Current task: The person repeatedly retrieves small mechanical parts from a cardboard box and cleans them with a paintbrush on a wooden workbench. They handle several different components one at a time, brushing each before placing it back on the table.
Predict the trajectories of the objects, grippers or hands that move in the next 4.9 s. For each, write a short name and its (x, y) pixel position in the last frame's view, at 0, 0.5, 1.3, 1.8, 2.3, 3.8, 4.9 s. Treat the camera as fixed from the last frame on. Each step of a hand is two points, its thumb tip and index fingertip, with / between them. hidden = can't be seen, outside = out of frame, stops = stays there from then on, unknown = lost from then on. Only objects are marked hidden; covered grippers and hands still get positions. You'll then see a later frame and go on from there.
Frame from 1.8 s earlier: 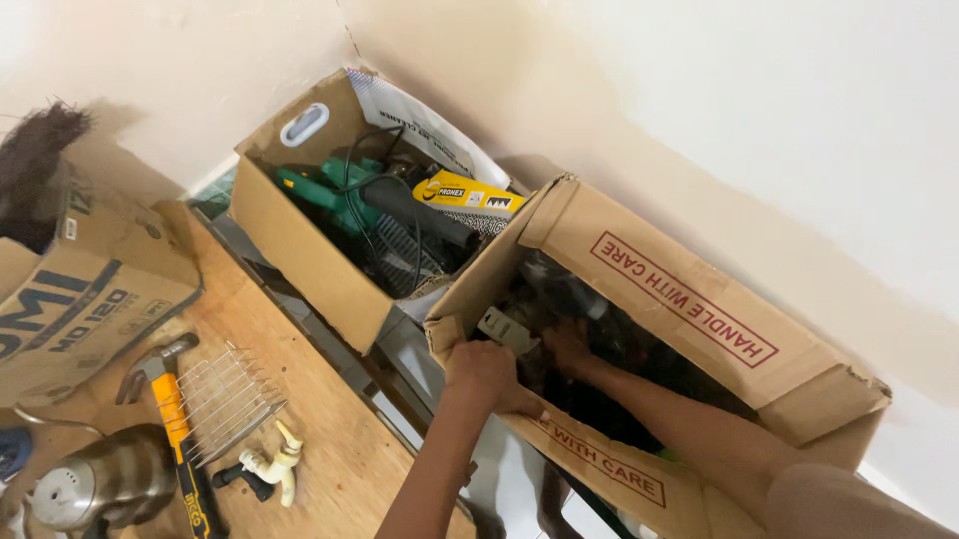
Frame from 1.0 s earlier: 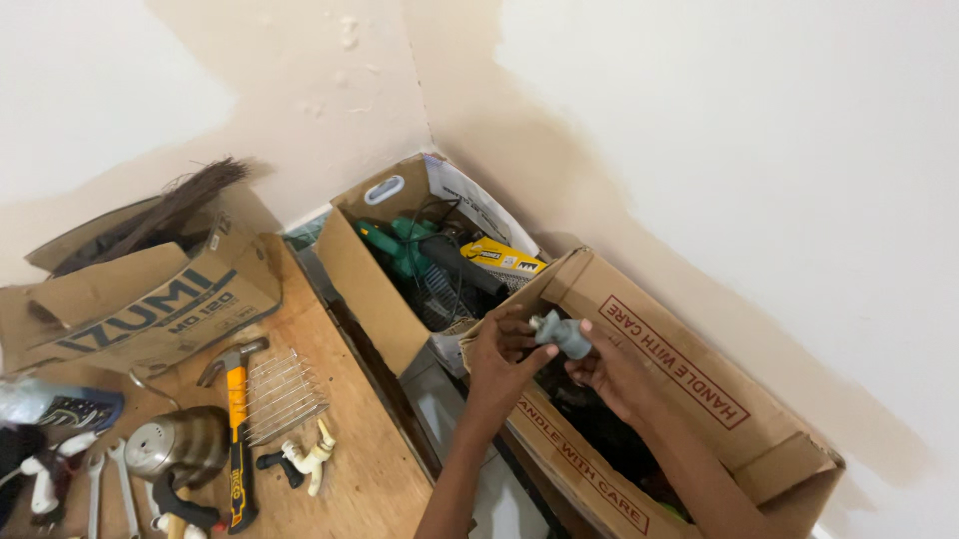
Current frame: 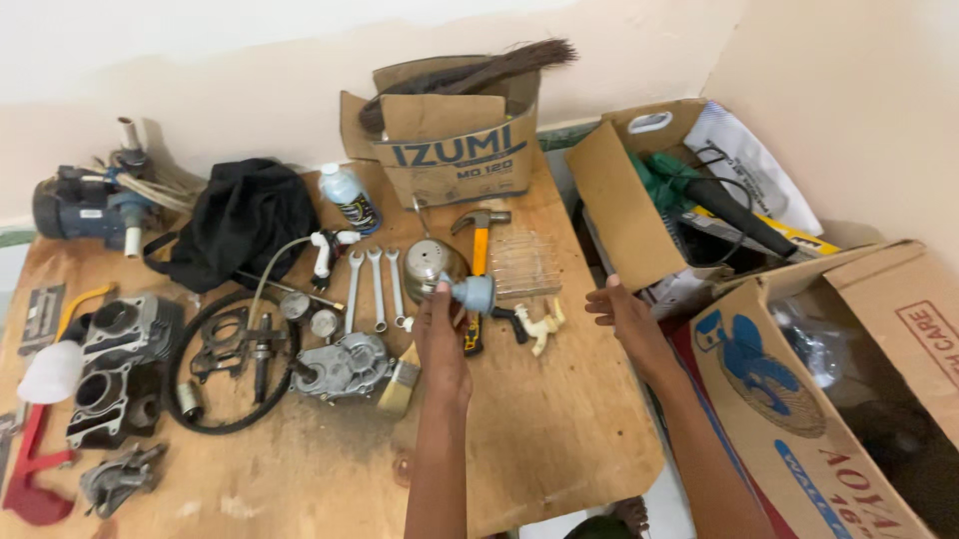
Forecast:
small grey-blue metal part: (469, 293) (333, 364) (278, 313) (300, 322) (330, 318) (318, 302) (319, 318)
wooden-handled paintbrush: (406, 371) (406, 371) (411, 348) (366, 254) (308, 275) (331, 271) (315, 285)
left hand: (444, 287)/(454, 289) (304, 356)/(315, 355) (264, 314)/(279, 301) (272, 318)/(300, 307) (313, 305)/(332, 287) (339, 312)/(306, 271) (349, 335)/(298, 266)
right hand: (616, 279)/(593, 296) (498, 338)/(503, 334) (408, 332)/(432, 337) (415, 236)/(414, 239) (364, 267)/(367, 247) (372, 263)/(379, 241) (362, 274)/(370, 256)

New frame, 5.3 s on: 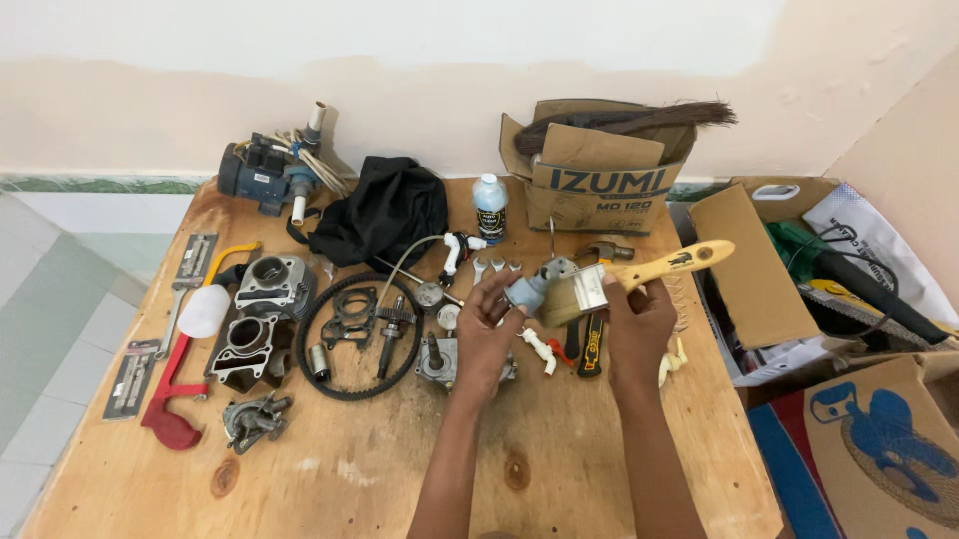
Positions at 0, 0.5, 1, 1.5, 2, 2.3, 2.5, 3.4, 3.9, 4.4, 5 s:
small grey-blue metal part: (532, 290) (529, 286) (511, 304) (506, 309) (514, 306) (506, 314) (511, 303) (532, 299) (515, 310) (512, 313) (509, 318)
wooden-handled paintbrush: (626, 280) (616, 280) (579, 274) (585, 269) (614, 268) (586, 271) (635, 272) (584, 300) (567, 286) (575, 286) (598, 285)
left hand: (523, 310)/(507, 268) (523, 293)/(519, 270) (524, 319)/(498, 260) (522, 324)/(487, 262) (525, 326)/(489, 263) (525, 330)/(490, 267) (515, 325)/(481, 264) (522, 316)/(509, 289) (517, 328)/(508, 290) (519, 329)/(504, 299) (524, 334)/(509, 298)
right hand: (609, 277)/(617, 269) (596, 281)/(604, 270) (559, 288)/(564, 268) (571, 274)/(572, 266) (593, 270)/(594, 261) (576, 276)/(578, 269) (620, 273)/(623, 269) (578, 296)/(577, 287) (554, 288)/(554, 275) (566, 284)/(568, 276) (588, 279)/(590, 272)

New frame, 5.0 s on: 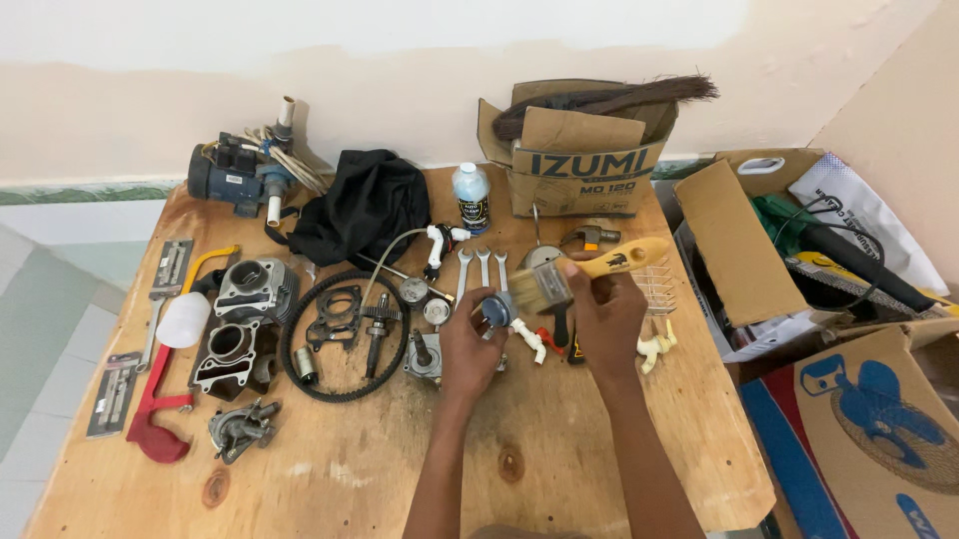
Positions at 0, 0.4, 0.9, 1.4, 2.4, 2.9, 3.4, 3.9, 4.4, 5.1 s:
wooden-handled paintbrush: (581, 273) (575, 274) (583, 273) (571, 285) (555, 271) (570, 272) (553, 291) (568, 286) (536, 283) (572, 273)
left hand: (511, 326)/(494, 290) (508, 329)/(493, 290) (499, 324)/(478, 284) (501, 318)/(483, 281) (506, 335)/(479, 296) (496, 335)/(475, 297) (507, 324)/(489, 290) (492, 323)/(471, 287) (490, 334)/(467, 282) (497, 338)/(471, 281)
right hand: (570, 267)/(572, 260) (563, 271)/(566, 263) (575, 267)/(579, 258) (559, 281)/(559, 273) (551, 270)/(551, 264) (565, 268)/(568, 262) (543, 289)/(543, 283) (558, 283)/(560, 273) (522, 287)/(525, 273) (557, 269)/(559, 261)

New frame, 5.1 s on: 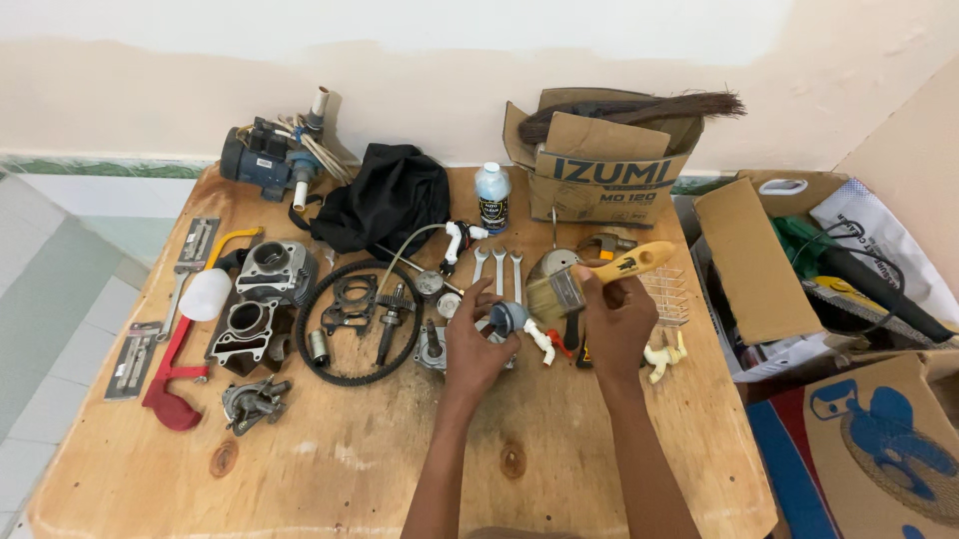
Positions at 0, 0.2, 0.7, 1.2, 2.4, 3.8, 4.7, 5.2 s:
small grey-blue metal part: (506, 317) (502, 322) (516, 312) (496, 320) (419, 328) (354, 362) stops
wooden-handled paintbrush: (596, 277) (569, 280) (594, 282) (560, 293) (537, 390) stops
left hand: (516, 336)/(494, 278) (517, 339)/(498, 280) (500, 314)/(496, 298) (496, 303)/(483, 311) (411, 332)/(416, 333) (359, 395)/(354, 362) (434, 261)/(419, 233) (537, 265)/(509, 226)
right hand: (582, 272)/(584, 265) (555, 282)/(557, 274) (588, 276)/(591, 271) (547, 293)/(547, 282) (444, 328)/(443, 320) (374, 377)/(373, 368) (484, 269)/(507, 232) (613, 253)/(621, 228)

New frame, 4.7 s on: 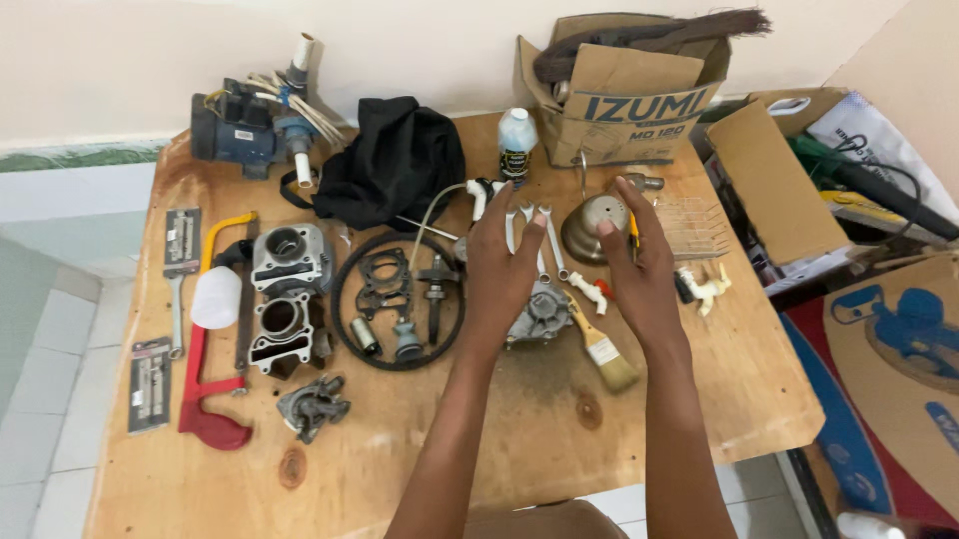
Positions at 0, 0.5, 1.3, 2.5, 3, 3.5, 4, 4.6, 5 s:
left hand: (538, 219)/(509, 187) (643, 216)/(608, 173) (750, 200)/(744, 200) (928, 381)/(904, 371) (947, 404)/(887, 385) (914, 371)/(887, 370) (907, 371)/(874, 361) (931, 332)/(900, 319) (933, 320)/(902, 312)
right hand: (604, 225)/(620, 181) (727, 198)/(725, 170) (829, 198)/(851, 230) outside outside (912, 430)/(901, 408) (898, 425)/(885, 414) (821, 362)/(816, 357) (767, 359)/(766, 364)

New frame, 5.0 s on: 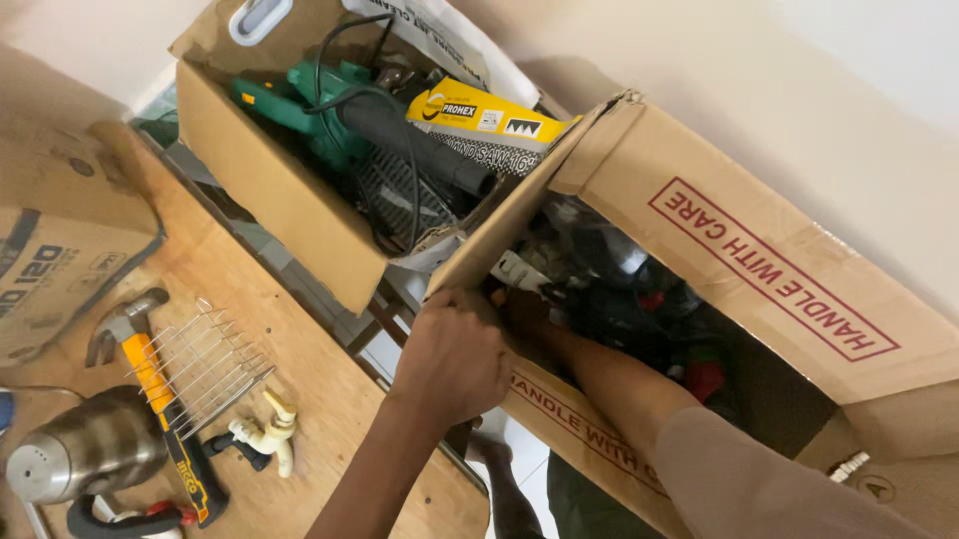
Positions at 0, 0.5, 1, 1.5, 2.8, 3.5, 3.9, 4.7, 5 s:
small black and yellow cylindrical part: (521, 309) (515, 301) (662, 470) outside outside outside outside outside hidden
left hand: (507, 353)/(465, 367) (505, 363)/(468, 377) (548, 423)/(547, 380) outside/(425, 524) outside outside outside outside outside
right hand: (503, 313)/(512, 309) (519, 298)/(514, 303) (653, 335)/(617, 322) (537, 490)/(515, 449) outside outside outside outside outside

